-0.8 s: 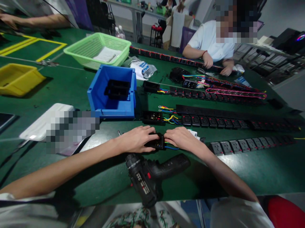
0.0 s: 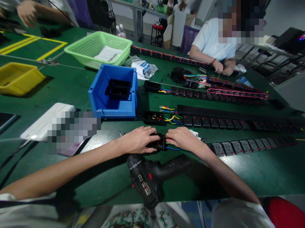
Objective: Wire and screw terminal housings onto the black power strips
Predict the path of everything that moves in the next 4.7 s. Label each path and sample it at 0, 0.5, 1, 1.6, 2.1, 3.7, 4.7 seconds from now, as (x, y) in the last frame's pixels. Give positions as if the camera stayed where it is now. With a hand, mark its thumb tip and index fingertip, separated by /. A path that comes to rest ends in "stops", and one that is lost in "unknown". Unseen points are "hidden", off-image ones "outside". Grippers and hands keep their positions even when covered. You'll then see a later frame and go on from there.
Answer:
black cordless drill: (151, 177) (151, 177) (150, 177) (191, 207) (245, 173) (194, 111) (201, 114)
right hand: (166, 141)/(170, 140) (167, 140)/(171, 139) (165, 188)/(156, 164) (193, 209)/(180, 190) (227, 181)/(224, 184) (190, 131)/(193, 128) (197, 137)/(219, 150)

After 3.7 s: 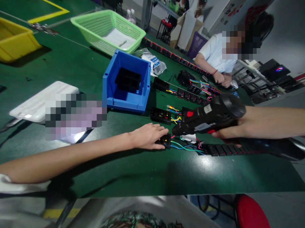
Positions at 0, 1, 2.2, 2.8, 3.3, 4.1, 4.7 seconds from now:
black cordless drill: (218, 118) (225, 121) (223, 121) (223, 121) (223, 121) (217, 116) (217, 116)
right hand: (215, 134)/(213, 131) (220, 140)/(236, 153) (219, 142)/(234, 152) (219, 143)/(235, 153) (218, 143)/(232, 152) (207, 134)/(193, 119) (210, 134)/(203, 127)

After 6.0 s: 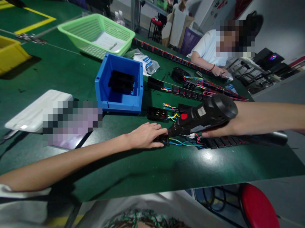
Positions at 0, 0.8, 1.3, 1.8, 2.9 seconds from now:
black cordless drill: (213, 115) (214, 118) (215, 118) (217, 119) (223, 119)
right hand: (207, 136)/(199, 131) (208, 137)/(211, 141) (211, 138)/(208, 139) (212, 139)/(213, 142) (216, 139)/(217, 141)

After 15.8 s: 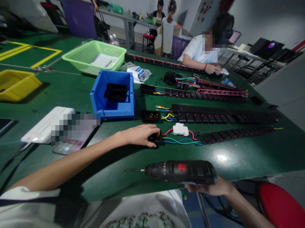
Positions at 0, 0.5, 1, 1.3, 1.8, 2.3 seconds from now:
black cordless drill: (188, 174) (176, 174) (143, 172) (141, 174) (143, 177) (143, 177)
black terminal housing: (152, 139) (151, 138) (151, 138) (151, 138) (152, 137) (152, 132)
left hand: (157, 146)/(158, 138) (149, 141)/(153, 132) (151, 194)/(158, 188) (139, 195)/(149, 188) (154, 158)/(159, 140) (159, 139)/(163, 125)
right hand: (188, 189)/(184, 184) (179, 184)/(176, 175) (149, 177)/(142, 167) (158, 176)/(151, 161) (180, 133)/(182, 124) (178, 131)/(181, 118)

